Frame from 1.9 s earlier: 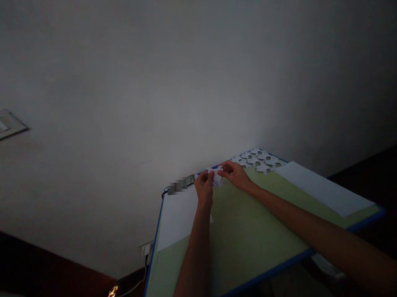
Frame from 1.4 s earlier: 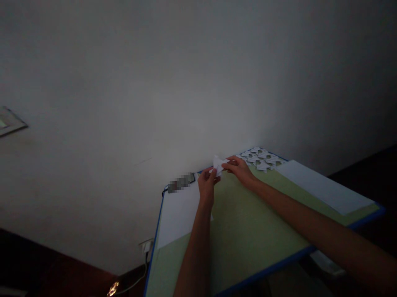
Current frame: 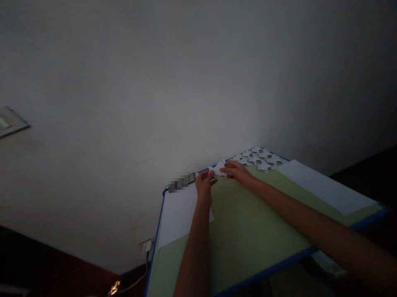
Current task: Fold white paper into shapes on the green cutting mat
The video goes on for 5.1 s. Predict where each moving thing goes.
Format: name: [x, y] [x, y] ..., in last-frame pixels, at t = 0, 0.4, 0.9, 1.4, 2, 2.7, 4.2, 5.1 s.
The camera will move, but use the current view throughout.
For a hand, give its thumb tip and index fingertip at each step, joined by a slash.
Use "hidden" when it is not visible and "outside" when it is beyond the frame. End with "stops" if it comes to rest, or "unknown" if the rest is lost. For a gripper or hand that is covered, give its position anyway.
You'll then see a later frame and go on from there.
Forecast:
left hand: [214, 170]/[211, 172] [219, 172]/[211, 175] [219, 172]/[215, 173] [213, 171]/[209, 171] [219, 176]/[218, 168] [222, 170]/[222, 171] [215, 169]/[214, 168] [218, 172]/[218, 172]

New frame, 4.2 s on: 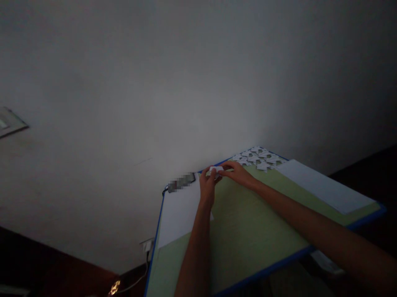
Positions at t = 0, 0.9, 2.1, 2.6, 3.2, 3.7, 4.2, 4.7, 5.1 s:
left hand: [216, 168]/[214, 168] [218, 172]/[218, 171] [218, 171]/[217, 170] [216, 169]/[216, 172] [218, 169]/[218, 171] [218, 169]/[217, 172] [217, 169]/[216, 172] [215, 171]/[214, 171] [217, 177]/[218, 171]
right hand: [218, 172]/[217, 170] [218, 170]/[219, 170] [220, 167]/[224, 171] [222, 164]/[225, 169] [220, 166]/[222, 171] [219, 168]/[219, 170] [219, 170]/[217, 171] [219, 171]/[219, 168] [222, 171]/[222, 169]

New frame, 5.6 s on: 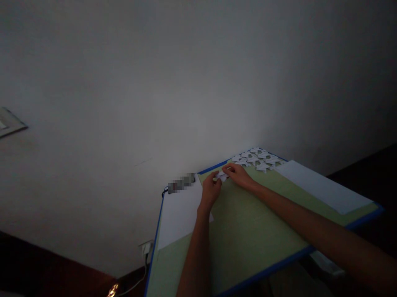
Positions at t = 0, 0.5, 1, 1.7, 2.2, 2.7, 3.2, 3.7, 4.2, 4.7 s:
white folded paper star: [221, 176] [220, 173] [224, 192] [227, 211] stops
left hand: [220, 180]/[220, 172] [217, 176]/[217, 171] [219, 194]/[220, 189] [221, 212]/[223, 209] [221, 214]/[225, 214] [221, 215]/[225, 217] [222, 214]/[227, 215] [223, 212]/[226, 215] [221, 212]/[224, 210] [218, 212]/[224, 211]
right hand: [223, 170]/[222, 171] [222, 174]/[218, 170] [224, 190]/[221, 189] [232, 207]/[225, 205] [232, 213]/[226, 210] [232, 214]/[226, 212] [231, 209]/[229, 213] [231, 207]/[230, 209] [230, 205]/[228, 207] [230, 205]/[228, 207]

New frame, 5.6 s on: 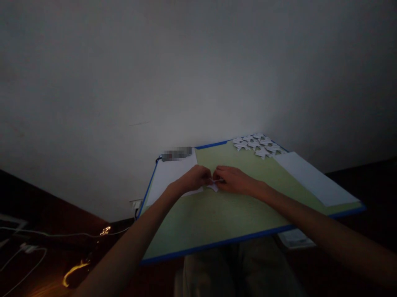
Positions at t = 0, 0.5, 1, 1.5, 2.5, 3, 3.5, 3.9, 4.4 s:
white folded paper star: [213, 185] [214, 185] [216, 184] [217, 185] [214, 181] [214, 166] [214, 162] stops
left hand: [210, 183]/[210, 183] [211, 181]/[208, 183] [210, 181]/[208, 183] [207, 182]/[208, 183] [215, 176]/[211, 175] [215, 164]/[211, 165] [214, 164]/[211, 164] [214, 162]/[208, 157] [215, 162]/[211, 161]
right hand: [217, 183]/[216, 181] [219, 180]/[217, 180] [219, 180]/[215, 181] [217, 182]/[218, 181] [214, 178]/[214, 176] [212, 166]/[211, 162] [213, 165]/[209, 160] [212, 163]/[210, 161] [212, 162]/[212, 161]

